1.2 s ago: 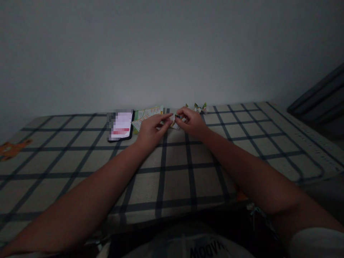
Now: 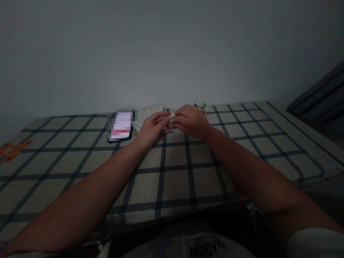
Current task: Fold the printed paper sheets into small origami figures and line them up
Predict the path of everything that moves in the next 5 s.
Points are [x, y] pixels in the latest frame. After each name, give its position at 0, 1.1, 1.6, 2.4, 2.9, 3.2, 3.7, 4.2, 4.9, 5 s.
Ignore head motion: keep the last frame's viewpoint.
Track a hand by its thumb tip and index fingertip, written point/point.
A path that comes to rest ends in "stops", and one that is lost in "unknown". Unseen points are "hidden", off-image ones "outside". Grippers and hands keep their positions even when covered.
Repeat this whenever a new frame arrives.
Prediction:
left hand: [171, 118]/[170, 115] [171, 120]/[170, 123] [171, 119]/[169, 123] [169, 120]/[159, 115] [174, 121]/[169, 126] [174, 122]/[169, 129] [174, 123]/[169, 129] [171, 118]/[168, 123] stops
right hand: [176, 123]/[175, 123] [176, 126]/[174, 125] [176, 124]/[174, 124] [175, 116]/[175, 109] [172, 119]/[177, 124] [173, 122]/[178, 127] [174, 119]/[179, 128] [173, 120]/[180, 130] [171, 132]/[170, 125] [171, 132]/[169, 127]

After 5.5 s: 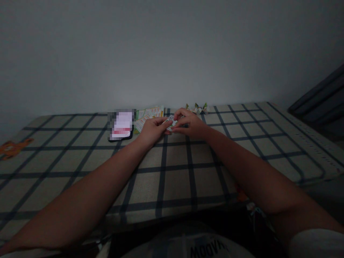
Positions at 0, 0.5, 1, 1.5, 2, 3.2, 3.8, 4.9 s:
small folded printed paper: [171, 124] [174, 123] [173, 120] [174, 118] [176, 118] [174, 120] [175, 123] [175, 123]
left hand: [176, 122]/[174, 124] [176, 121]/[176, 121] [176, 122]/[176, 118] [173, 119]/[171, 118] [172, 118]/[170, 116] [172, 120]/[169, 110] [174, 121]/[171, 123] [174, 121]/[170, 123]
right hand: [172, 132]/[173, 131] [175, 120]/[176, 123] [176, 120]/[176, 120] [175, 117]/[174, 118] [176, 113]/[178, 117] [176, 116]/[179, 118] [175, 119]/[176, 117] [178, 112]/[181, 120]

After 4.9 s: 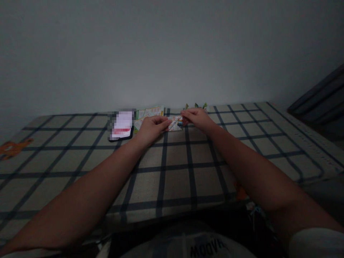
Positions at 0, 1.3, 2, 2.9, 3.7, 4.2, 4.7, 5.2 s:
small folded printed paper: [175, 123] [175, 123] [176, 122] [176, 119] [172, 121] [173, 116] stops
right hand: [178, 112]/[181, 120] [174, 121]/[177, 125] [174, 122]/[177, 125] [175, 119]/[178, 122] [172, 122]/[174, 124] [173, 121]/[178, 124] [173, 121]/[177, 124] [175, 116]/[176, 117]

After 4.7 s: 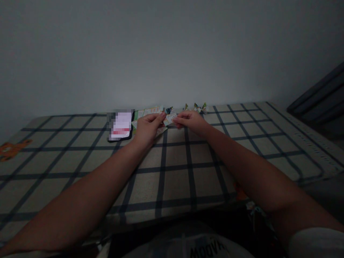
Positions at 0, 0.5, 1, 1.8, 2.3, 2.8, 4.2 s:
right hand: [172, 121]/[176, 124] [175, 116]/[176, 117] [176, 118]/[175, 115] [177, 118]/[178, 118] [175, 117]/[179, 121] [174, 122]/[176, 119] [172, 120]/[174, 124]

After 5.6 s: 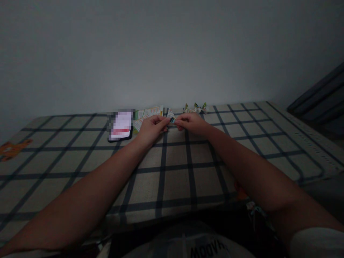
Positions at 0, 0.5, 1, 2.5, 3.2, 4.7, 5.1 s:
left hand: [172, 118]/[168, 124] [171, 117]/[167, 126] [170, 115]/[170, 119] [174, 121]/[172, 126] [174, 122]/[173, 129] [173, 121]/[171, 117] [175, 124]/[172, 118]
right hand: [174, 123]/[177, 128] [173, 126]/[179, 132] [173, 126]/[178, 129] [174, 121]/[178, 125] [175, 117]/[180, 124] [173, 121]/[173, 122] [174, 122]/[174, 124]

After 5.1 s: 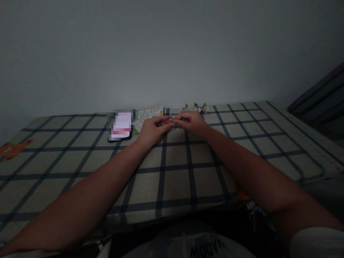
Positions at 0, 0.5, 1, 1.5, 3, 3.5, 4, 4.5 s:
left hand: [175, 124]/[172, 118] [172, 122]/[172, 115] [174, 123]/[168, 111] [175, 124]/[170, 114] [175, 124]/[173, 126] stops
right hand: [174, 122]/[175, 124] [177, 122]/[172, 118] [176, 119]/[173, 117] [173, 122]/[176, 122] [174, 121]/[183, 127] stops

